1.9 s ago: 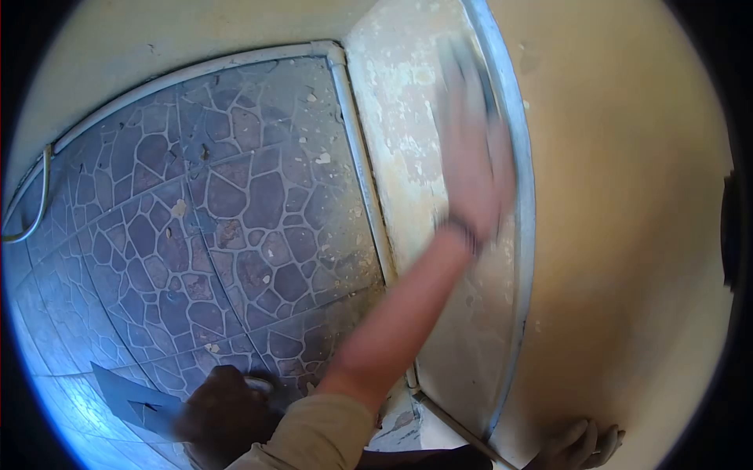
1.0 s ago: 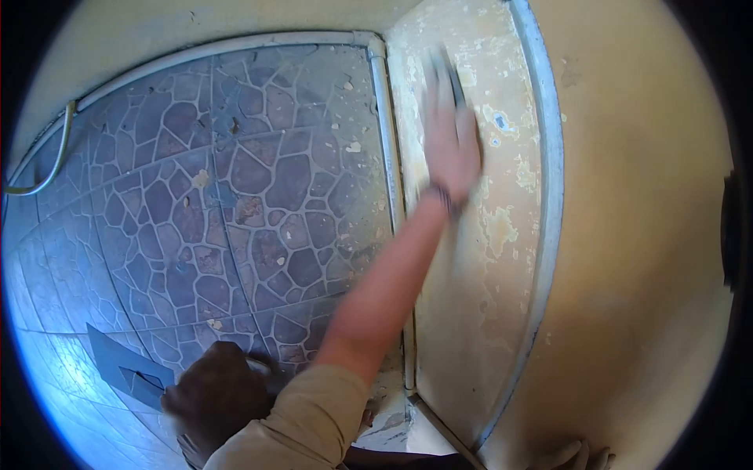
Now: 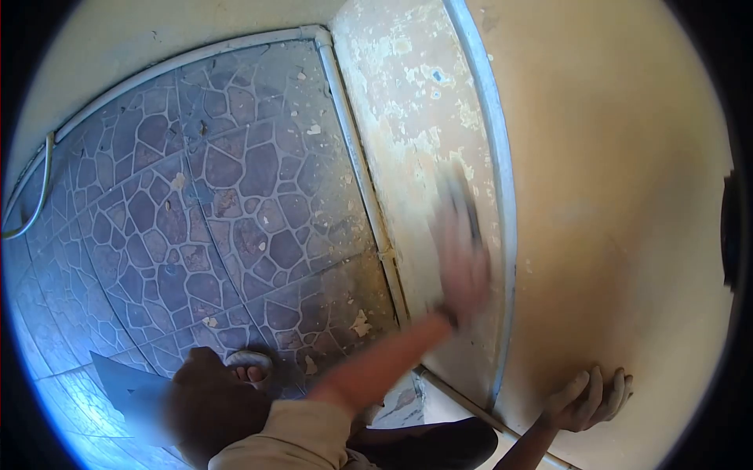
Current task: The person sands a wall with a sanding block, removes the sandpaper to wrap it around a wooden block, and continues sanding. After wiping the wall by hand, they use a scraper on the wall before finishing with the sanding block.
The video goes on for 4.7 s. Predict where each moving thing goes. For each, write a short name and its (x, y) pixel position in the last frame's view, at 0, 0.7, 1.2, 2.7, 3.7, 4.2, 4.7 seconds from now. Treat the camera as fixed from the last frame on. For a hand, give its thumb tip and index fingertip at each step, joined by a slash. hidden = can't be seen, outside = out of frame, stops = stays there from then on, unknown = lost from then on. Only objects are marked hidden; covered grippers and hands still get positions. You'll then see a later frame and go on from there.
wooden block: (465, 211) (486, 256) (460, 312) (331, 347) (333, 348) (334, 349) (375, 417)
worn gray sandpaper: (468, 215) (481, 246) (454, 306) (332, 344) (259, 345) stops
black sandpaper with printed backing: hidden hidden hidden hidden (157, 417) (152, 391) (268, 404)
left hand: (478, 237)/(458, 197) (495, 294)/(479, 265) (463, 329)/(448, 305) (320, 374)/(320, 335) (180, 423)/(142, 405) (158, 389)/(171, 351) (247, 322)/(294, 303)
right hand: (593, 374)/(600, 368) (528, 419)/(533, 414) (502, 408)/(510, 403) (338, 366)/(344, 346) (364, 311)/(355, 309) (331, 328)/(327, 319) (328, 416)/(371, 394)

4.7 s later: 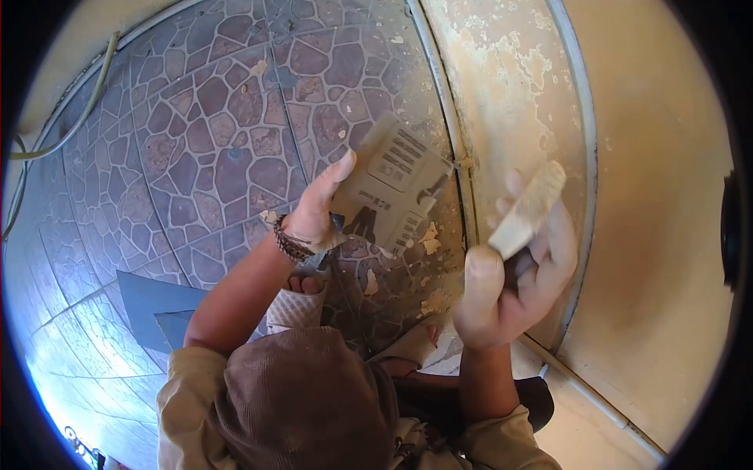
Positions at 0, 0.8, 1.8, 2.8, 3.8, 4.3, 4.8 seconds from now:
wooden block: (524, 217) (375, 197) (376, 218) (372, 195) (362, 202) (344, 200) (358, 206)
black sandpaper with printed backing: (391, 184) (383, 198) (379, 223) (376, 195) (363, 202) (344, 203) (359, 211)
left hand: (346, 145)/(389, 158) (358, 193)/(376, 187) (367, 208)/(371, 208) (355, 192)/(364, 187) (337, 171)/(358, 175) (349, 176)/(361, 175) (347, 185)/(363, 157)
right hand: (455, 239)/(520, 176) (375, 223)/(390, 192) (386, 246)/(400, 209) (373, 230)/(378, 202) (362, 228)/(379, 200) (357, 251)/(374, 216) (366, 242)/(387, 212)

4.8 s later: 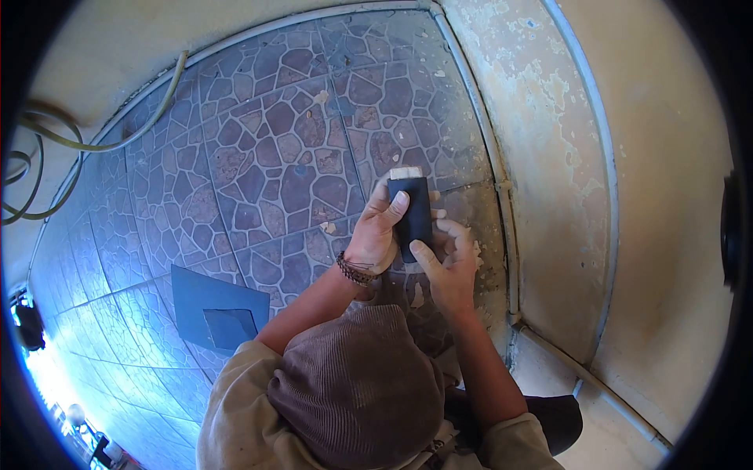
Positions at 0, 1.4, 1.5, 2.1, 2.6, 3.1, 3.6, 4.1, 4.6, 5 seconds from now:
wooden block: (411, 214) (454, 212) (479, 192) (578, 189) (578, 187) (583, 197) (579, 157) (599, 232) (604, 259) (604, 267)
black sandpaper with printed backing: (411, 217) (456, 202) (480, 185) (578, 185) (578, 182) (583, 193) (579, 154) (599, 228) (604, 255) (604, 263)
left hand: (402, 193)/(415, 173) (449, 190)/(463, 195) (484, 174)/(485, 183) (591, 187)/(570, 179) (583, 181)/(564, 158) (589, 194)/(571, 164) (590, 166)/(578, 142) (603, 214)/(590, 186) (606, 260)/(593, 224) (608, 255)/(602, 220)
right hand: (416, 245)/(434, 221) (464, 235)/(458, 226) (486, 245)/(489, 234) (597, 364)/(612, 327) (678, 363)/(688, 354) (656, 369)/(661, 364) (654, 365)/(659, 359) (669, 349)/(676, 342) (682, 340)/(689, 334) (682, 339)/(689, 329)

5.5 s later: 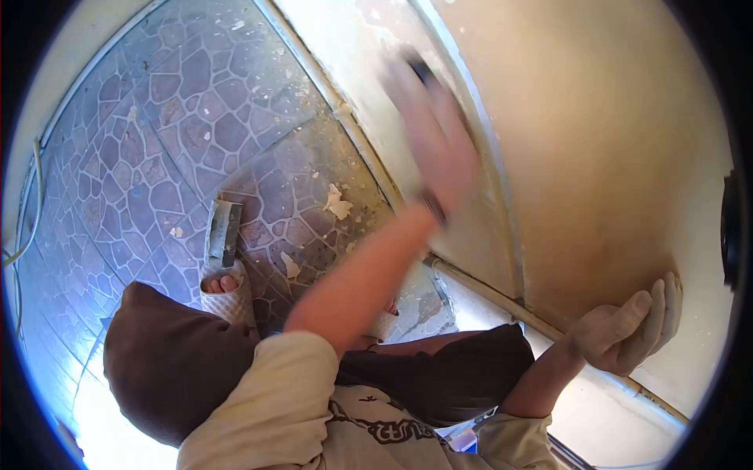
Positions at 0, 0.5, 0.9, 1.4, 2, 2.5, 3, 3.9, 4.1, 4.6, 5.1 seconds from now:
wooden block: (433, 92) (407, 49) (422, 83) (439, 127) (383, 57) (359, 28) (422, 110) (386, 84) (374, 74) (386, 87) (371, 70)
black sandpaper with printed backing: (431, 86) (403, 43) (419, 77) (437, 120) (380, 52) (355, 24) (421, 106) (384, 80) (372, 70) (384, 84) (370, 67)
left hand: (441, 88)/(404, 65) (433, 72)/(404, 48) (427, 64)/(391, 43) (449, 121)/(408, 85) (387, 52)/(352, 34) (371, 29)/(349, 20) (426, 96)/(382, 67) (397, 81)/(364, 51) (381, 68)/(350, 37) (400, 75)/(366, 44) (390, 70)/(362, 37)
right hand: (649, 298)/(659, 279) (632, 299)/(650, 278) (633, 302)/(648, 282) (647, 281)/(657, 266) (645, 289)/(651, 277) (641, 284)/(649, 271) (646, 278)/(652, 270) (640, 286)/(648, 274) stops

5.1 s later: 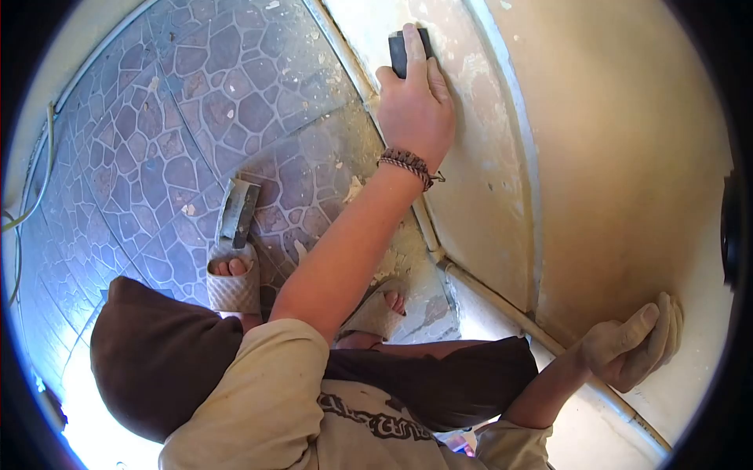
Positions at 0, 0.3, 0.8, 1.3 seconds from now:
wooden block: (414, 65) (411, 63) (429, 88) (517, 164)
black sandpaper with printed backing: (413, 61) (410, 59) (429, 92) (516, 180)
left hand: (434, 66)/(407, 30) (430, 71)/(408, 34) (438, 105)/(382, 50) (513, 211)/(526, 114)
right hand: (652, 313)/(663, 302) (655, 310)/(664, 299) (656, 314)/(666, 300) (599, 246)/(641, 208)

